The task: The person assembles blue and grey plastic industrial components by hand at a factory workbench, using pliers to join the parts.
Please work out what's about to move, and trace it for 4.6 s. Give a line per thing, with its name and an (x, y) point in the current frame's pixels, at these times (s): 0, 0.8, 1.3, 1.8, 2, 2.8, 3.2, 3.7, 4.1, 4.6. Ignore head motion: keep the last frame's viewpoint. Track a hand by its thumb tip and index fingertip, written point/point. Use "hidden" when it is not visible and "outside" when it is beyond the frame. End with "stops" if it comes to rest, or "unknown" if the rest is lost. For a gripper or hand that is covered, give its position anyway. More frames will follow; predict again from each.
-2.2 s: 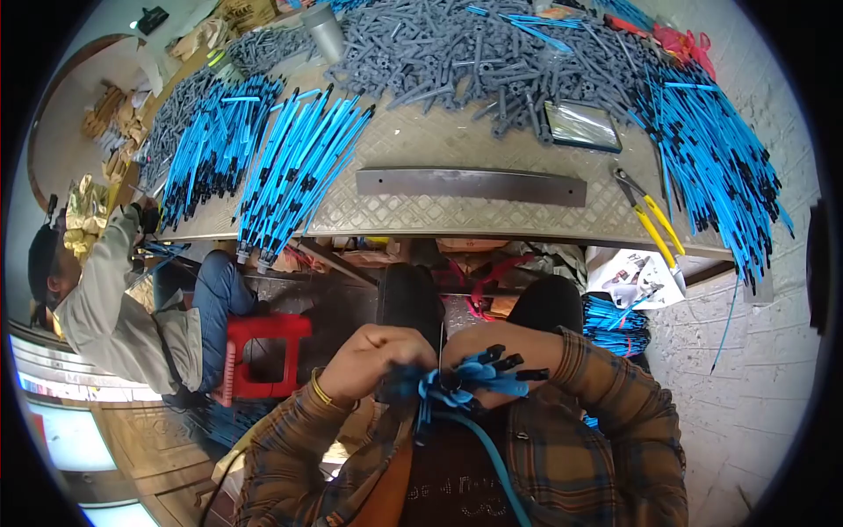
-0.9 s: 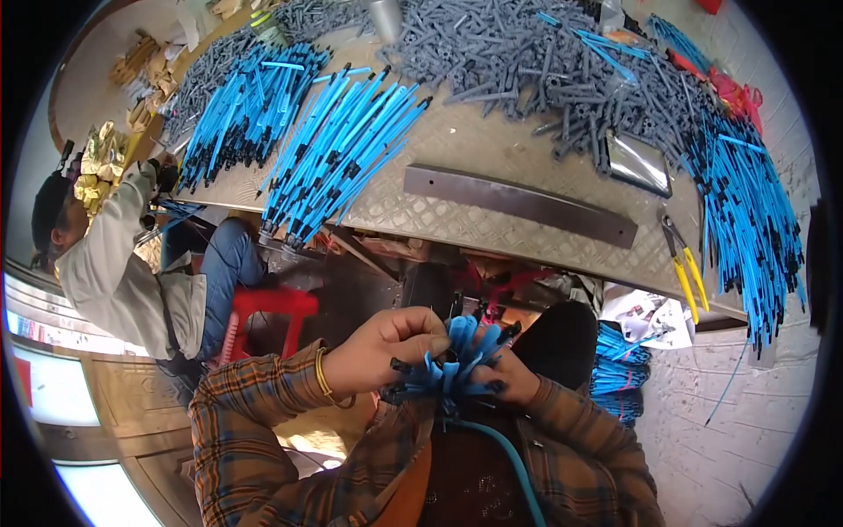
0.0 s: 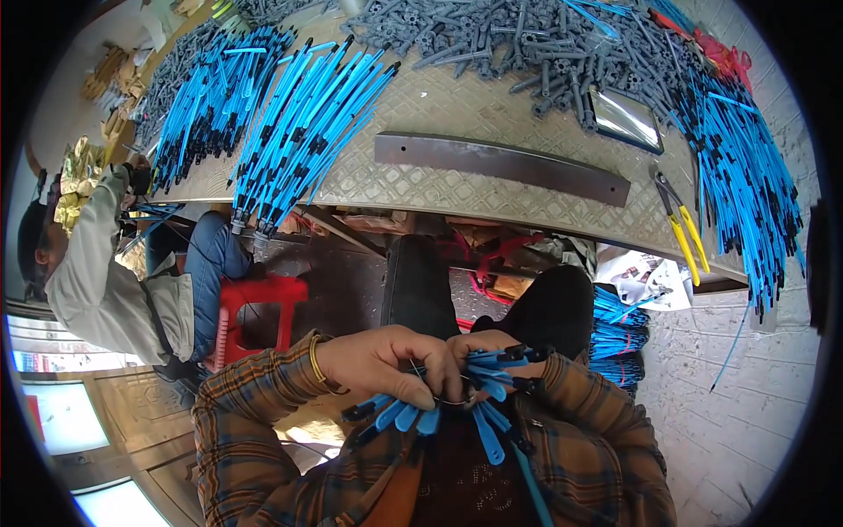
bundle of blue ribs with black tips: (454, 393) (474, 383) (496, 357) (479, 357) (460, 365) (450, 377) (451, 380) (499, 341) (505, 337) (474, 368)
grey plastic tubular hub: hidden hidden (465, 48) (480, 261) (462, 327) (455, 362) (451, 369) (480, 337) (490, 329) (468, 360)
left hand: (434, 401)/(439, 394) (459, 391)/(468, 378) (472, 67)/(472, 61) (475, 281)/(492, 258) (448, 336)/(462, 321) (443, 364)/(455, 352) (440, 374)/(455, 359) (474, 360)/(494, 324) (483, 360)/(500, 327) (465, 378)/(473, 347)
right hand: (467, 404)/(465, 370) (469, 389)/(468, 378) (494, 369)/(491, 364) (486, 370)/(482, 360) (468, 374)/(466, 360) (452, 386)/(447, 364) (454, 384)/(454, 360) (481, 348)/(468, 334) (488, 354)/(474, 341) (481, 357)/(475, 345)

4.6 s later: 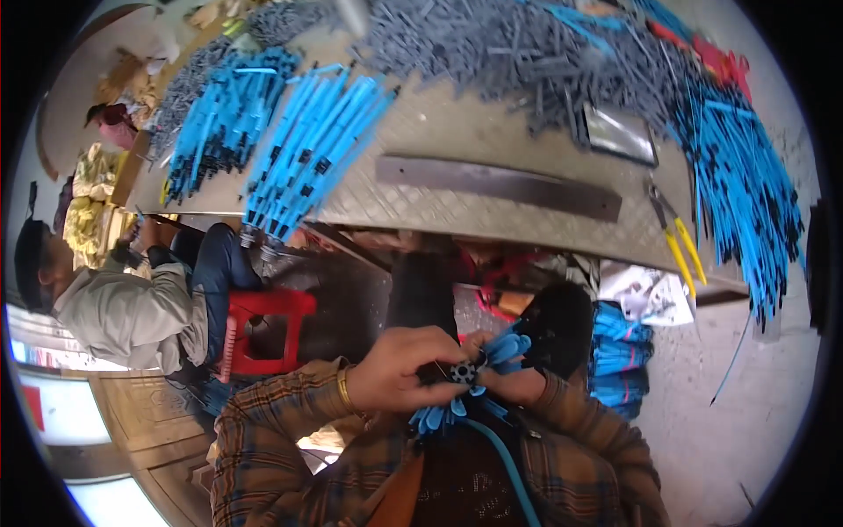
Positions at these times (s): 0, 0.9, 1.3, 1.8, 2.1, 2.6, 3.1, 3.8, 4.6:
bundle of blue ribs with black tips: (468, 382) (488, 386) (501, 383) (511, 352) (487, 269) (446, 294) (436, 319) (436, 327) (457, 306)
grey plastic tubular hub: (462, 374) (480, 387) hidden hidden hidden hidden (441, 317) (436, 326) (453, 310)
left hand: (458, 390)/(466, 361) (467, 398)/(470, 368) (469, 409)/(495, 356) (483, 362)/(514, 278) (473, 328)/(458, 269) (446, 321)/(440, 286) (435, 339)/(442, 303) (443, 341)/(441, 316) (463, 327)/(455, 306)
right hand: (475, 372)/(471, 362) (473, 383)/(466, 364) (480, 364)/(474, 349) (494, 358)/(487, 340) (481, 291)/(482, 275) (444, 319)/(447, 298) (457, 343)/(448, 329) (453, 340)/(450, 332) (478, 339)/(475, 306)

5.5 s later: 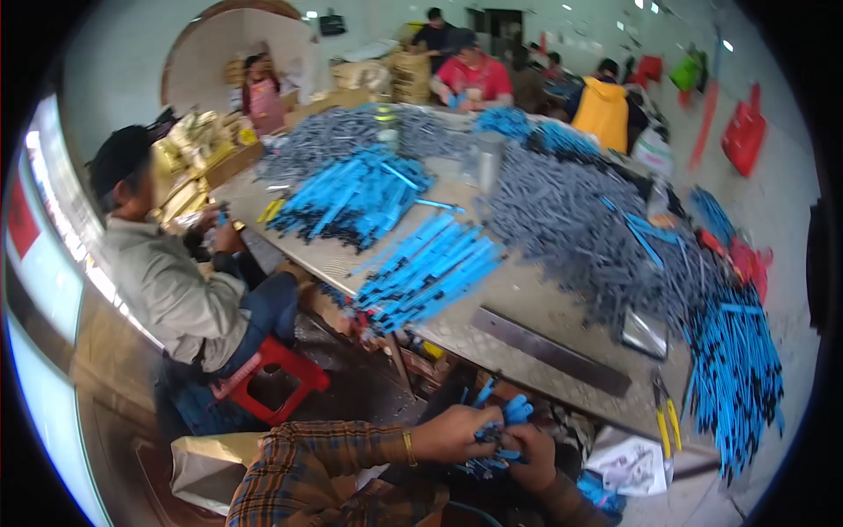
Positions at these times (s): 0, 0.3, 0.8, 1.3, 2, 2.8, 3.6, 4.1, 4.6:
bundle of blue ribs with black tips: (494, 432) (474, 419) (470, 422) (468, 430) (472, 429) (476, 422) (478, 429) (472, 433) (470, 453)
grey plastic tubular hub: (490, 431) (463, 420) (463, 422) (461, 430) (467, 430) (471, 425) (473, 430) (469, 430) (470, 449)
yellow-handled pliers: (665, 411) (665, 411) (660, 397) (533, 428) (519, 444) (518, 455) (518, 461) (520, 453) (507, 488)
left hand: (492, 446)/(494, 427) (480, 437)/(478, 422) (481, 446)/(483, 433) (475, 457)/(485, 433) (477, 459)/(492, 433) (476, 454)/(492, 431) (476, 459)/(496, 436) (473, 464)/(494, 439) (468, 479)/(498, 453)
right hand: (499, 439)/(503, 433) (570, 419)/(573, 408) (647, 427)/(655, 422) (549, 439)/(545, 425) (542, 466)/(538, 448) (523, 482)/(516, 447) (523, 490)/(517, 448) (523, 487)/(524, 443) (511, 500)/(494, 509)

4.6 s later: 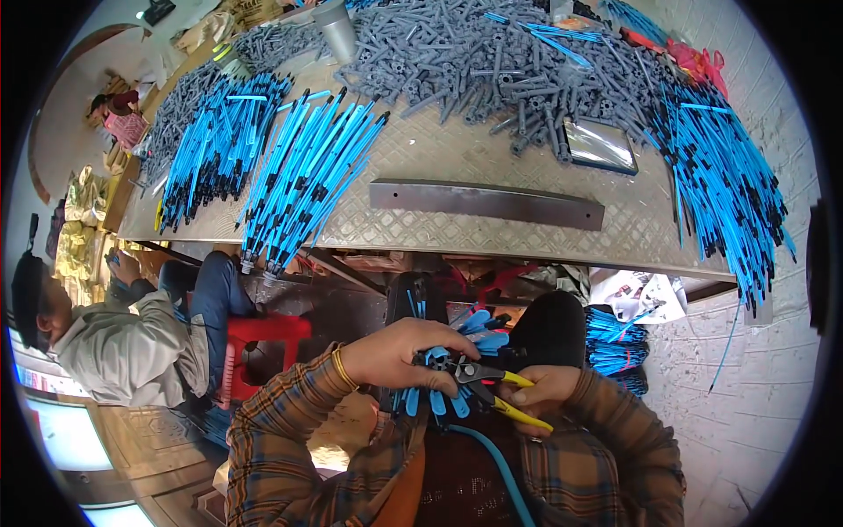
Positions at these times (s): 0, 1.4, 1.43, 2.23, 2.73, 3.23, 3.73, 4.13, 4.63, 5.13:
bundle of blue ribs with black tips: (441, 362) (429, 362) (428, 364) (455, 338) (444, 305) (488, 308) (327, 143) (300, 172) (307, 175) (307, 175)
grey plastic tubular hub: (439, 358) (427, 354) (427, 355) (445, 337) (432, 315) (362, 306) (295, 296) (290, 252) hidden hidden
yellow-handled pliers: (501, 393) (493, 390) (492, 392) (514, 356) (657, 231) stops
left hand: (451, 394)/(475, 351) (439, 390)/(471, 355) (439, 391)/(470, 358) (471, 370)/(480, 334) (460, 342)/(459, 312) (459, 372)/(490, 310) (264, 233)/(256, 220) (263, 264)/(261, 239) (275, 256)/(264, 242) (434, 237)/(437, 217)
right hand: (516, 398)/(503, 411) (503, 399)/(496, 409) (503, 400)/(496, 411) (521, 383)/(533, 358) (656, 261)/(672, 243) (503, 350)/(479, 317) (331, 207)/(319, 181) (289, 171)/(313, 178) (331, 168)/(343, 184) (673, 176)/(684, 169)

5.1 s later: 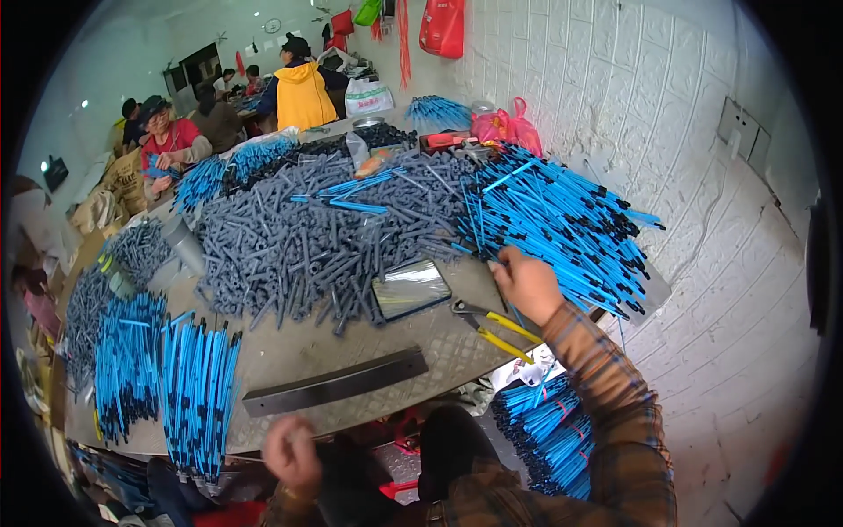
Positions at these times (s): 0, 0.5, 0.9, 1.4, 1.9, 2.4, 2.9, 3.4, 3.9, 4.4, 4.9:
small bunch of loose blue ribs: (501, 257) (490, 232) (373, 318) (302, 394) (341, 394) (347, 442) (348, 421) (349, 414) (385, 403) (368, 389) (356, 403)
left hand: (295, 433)/(291, 419) (325, 321)/(326, 319) (309, 300)/(310, 296) (250, 404)/(252, 383) (271, 390)/(288, 375) (339, 456)/(361, 447) (342, 407)/(355, 385) (342, 393)/(354, 370) (383, 384)/(392, 363) (375, 365)/(375, 354) (357, 396)/(347, 390)
right hand: (488, 273)/(498, 257) (492, 248)/(490, 230) (451, 402)/(428, 373) (413, 427)/(391, 409) (451, 418)/(420, 402) (553, 253)/(558, 247) (507, 234)/(511, 229) (546, 218)/(547, 216) (574, 225)/(574, 210) (487, 402)/(482, 397) (457, 430)/(445, 419)

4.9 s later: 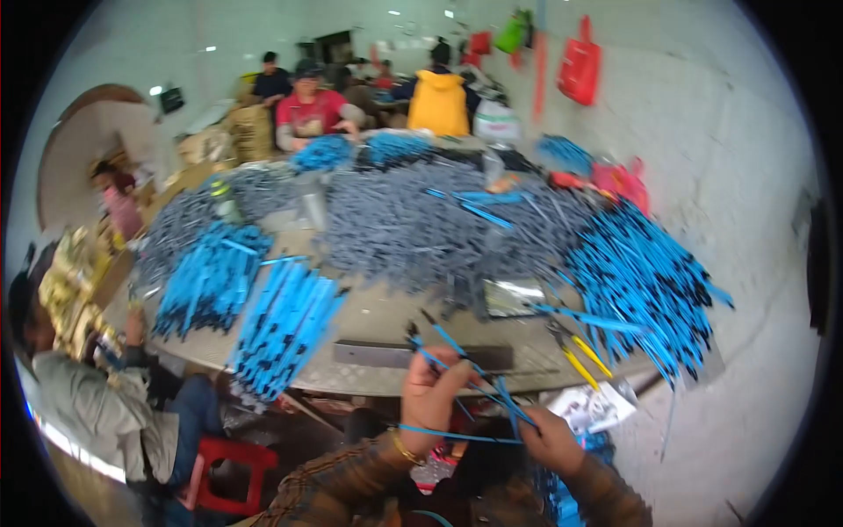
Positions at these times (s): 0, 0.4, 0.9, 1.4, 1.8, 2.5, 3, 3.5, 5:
small bunch of loose blue ribs: (448, 375) (453, 375) (438, 410) (443, 374) (453, 388) (429, 410) (445, 380) (437, 385) (424, 418)
left hand: (458, 366)/(450, 358) (451, 368)/(459, 362) (443, 402)/(468, 388) (434, 344)/(441, 332) (428, 360)/(429, 358) (436, 420)/(454, 418) (455, 376)/(466, 360) (436, 371)/(434, 367) (435, 437)/(458, 425)
right hand: (519, 428)/(512, 416) (566, 392)/(566, 370) (633, 320)/(635, 315) (524, 416)/(522, 410) (511, 442)/(516, 421) (628, 319)/(634, 315) (562, 346)/(565, 329) (519, 425)/(524, 396) (622, 296)/(624, 287)

